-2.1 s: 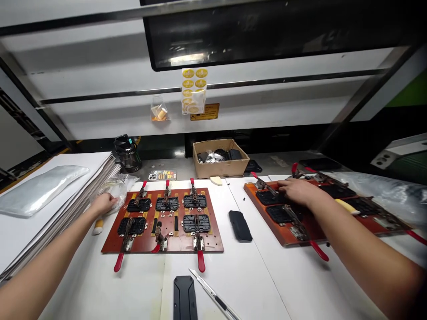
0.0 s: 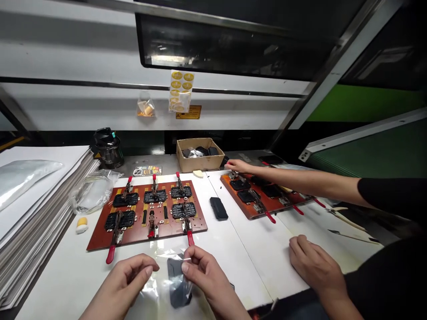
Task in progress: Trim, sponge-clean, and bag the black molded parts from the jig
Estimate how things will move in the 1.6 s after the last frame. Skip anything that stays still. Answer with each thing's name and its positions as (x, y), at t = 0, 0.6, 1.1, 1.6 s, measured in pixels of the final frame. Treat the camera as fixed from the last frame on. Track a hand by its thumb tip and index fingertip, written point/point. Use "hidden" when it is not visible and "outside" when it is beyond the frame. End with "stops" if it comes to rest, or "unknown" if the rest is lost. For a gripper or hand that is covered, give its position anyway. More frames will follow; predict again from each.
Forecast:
small clear plastic bag: (167, 283) (159, 285) (157, 297) (139, 317)
left hand: (156, 261)/(159, 270) (146, 274)/(146, 256) (155, 284)/(151, 301) (124, 319)/outside
right hand: (180, 264)/(181, 265) (174, 276)/(181, 286) (163, 285)/(171, 299) outside/(147, 293)

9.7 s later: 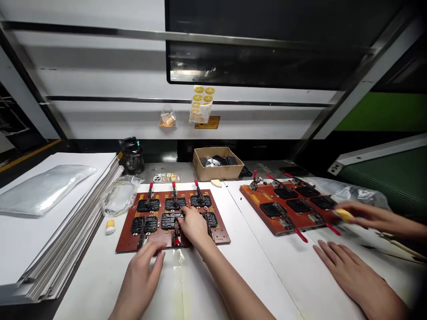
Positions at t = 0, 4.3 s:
right hand: (180, 218)/(182, 212) outside/(360, 248)

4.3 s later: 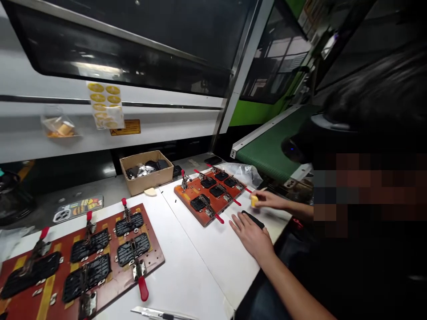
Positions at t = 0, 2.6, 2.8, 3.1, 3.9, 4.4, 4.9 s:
silver utility knife: (163, 315) hidden outside outside outside outside outside

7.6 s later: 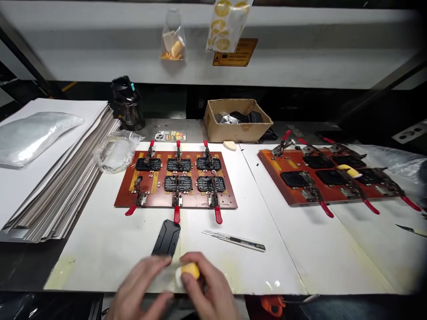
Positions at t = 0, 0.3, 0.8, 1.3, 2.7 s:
black molded part: (166, 240) (166, 247) (170, 252) (169, 249) (169, 257)
yellow and white sponge dauber: (188, 272) (195, 254) (178, 270) (175, 267) (184, 266)
right hand: (182, 275)/(178, 264) (195, 256)/(193, 248) (176, 269)/(170, 254) (180, 276)/(177, 267) (181, 267)/(178, 259)

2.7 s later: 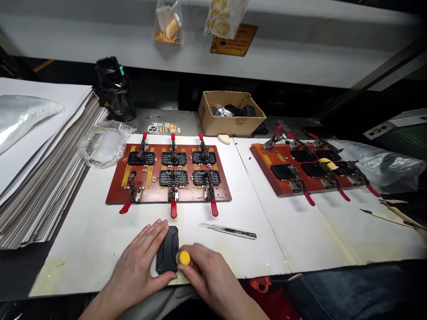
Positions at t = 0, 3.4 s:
yellow and white sponge dauber: (183, 258) (87, 197)
right hand: (180, 258)/(177, 251) outside

